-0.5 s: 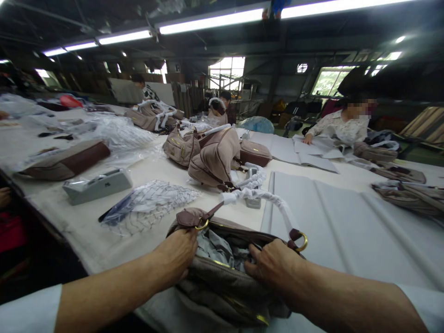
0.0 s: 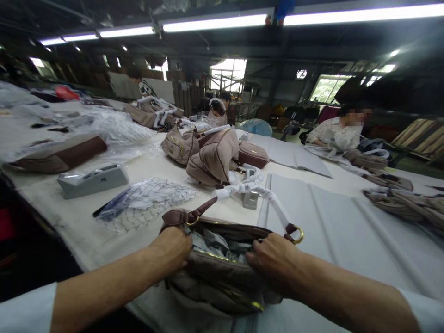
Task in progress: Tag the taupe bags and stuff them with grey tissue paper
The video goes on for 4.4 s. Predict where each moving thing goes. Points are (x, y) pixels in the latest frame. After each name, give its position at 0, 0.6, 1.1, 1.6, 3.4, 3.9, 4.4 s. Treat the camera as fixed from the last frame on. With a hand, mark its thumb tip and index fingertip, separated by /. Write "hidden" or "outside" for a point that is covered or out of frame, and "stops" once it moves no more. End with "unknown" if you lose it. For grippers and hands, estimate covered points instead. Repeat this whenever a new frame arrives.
taupe shoulder bag with wrapped strap: (222, 266) (222, 259) (226, 259) (226, 266) (183, 299) (192, 307) (229, 270)
crumpled grey tissue paper: (218, 245) (200, 242) (205, 238) (202, 244) hidden hidden hidden
left hand: (182, 258)/(183, 248) (266, 279)/(264, 252) (281, 255)/(271, 263) (274, 251)/(268, 251) (180, 211)/(184, 209) (158, 241)/(168, 228) unknown
right hand: (267, 272)/(258, 269) (285, 236)/(281, 228) (298, 241)/(291, 234) (278, 251)/(280, 245) unknown

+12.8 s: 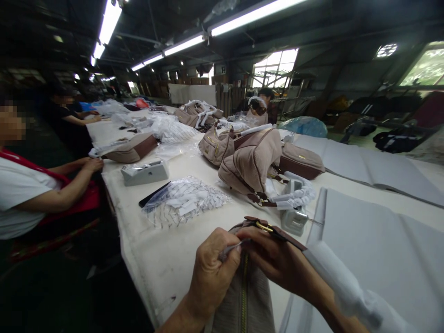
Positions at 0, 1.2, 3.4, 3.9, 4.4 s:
taupe shoulder bag with wrapped strap: (244, 289) (250, 283) hidden (243, 265) (235, 269)
small white paper slip: (232, 248) (236, 255) hidden (248, 251) (247, 252)
piece of clear tape: hidden hidden (305, 218) (284, 230) (248, 251)
left hand: (238, 246)/(242, 251) (228, 240)/(235, 243) unknown
right hand: (248, 247)/(239, 236) (251, 244)/(245, 246) (306, 220)/(311, 225) (277, 256)/(280, 274) (252, 253)/(257, 264)

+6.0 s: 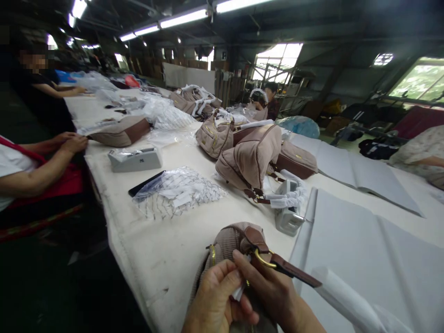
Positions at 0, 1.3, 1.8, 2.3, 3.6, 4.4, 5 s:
taupe shoulder bag with wrapped strap: (236, 282) (237, 274) (237, 274) (237, 274) (241, 277) (244, 284) (253, 290)
small white paper slip: hidden hidden (169, 195) (166, 192) (174, 177) (238, 233) (245, 246)
left hand: (248, 265)/(246, 275) (185, 193)/(183, 193) (178, 194)/(177, 197) (176, 191)/(175, 193) (175, 177)/(172, 178) (236, 228)/(238, 231) (244, 242)/(250, 243)

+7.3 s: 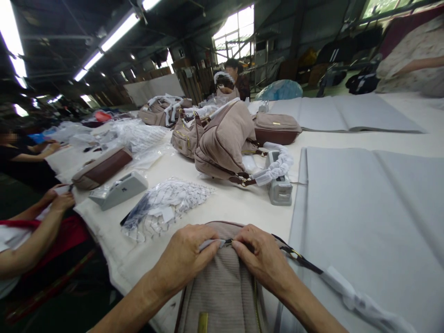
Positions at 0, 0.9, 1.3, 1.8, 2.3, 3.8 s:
taupe shoulder bag with wrapped strap: (221, 287) (213, 290) (225, 292) (218, 258) (217, 249) (216, 273)
small white paper slip: (211, 244) (218, 234) (225, 227) (218, 222) (220, 223) (214, 228)
left hand: (217, 242)/(220, 247) (223, 239)/(234, 238) (232, 230)/(232, 225) (226, 228)/(223, 216) (222, 231)/(229, 228) (221, 234)/(229, 233)
right hand: (236, 243)/(237, 253) (227, 248)/(224, 256) (233, 246)/(243, 242) (227, 230)/(229, 234) (225, 226)/(227, 233) (236, 236)/(223, 233)

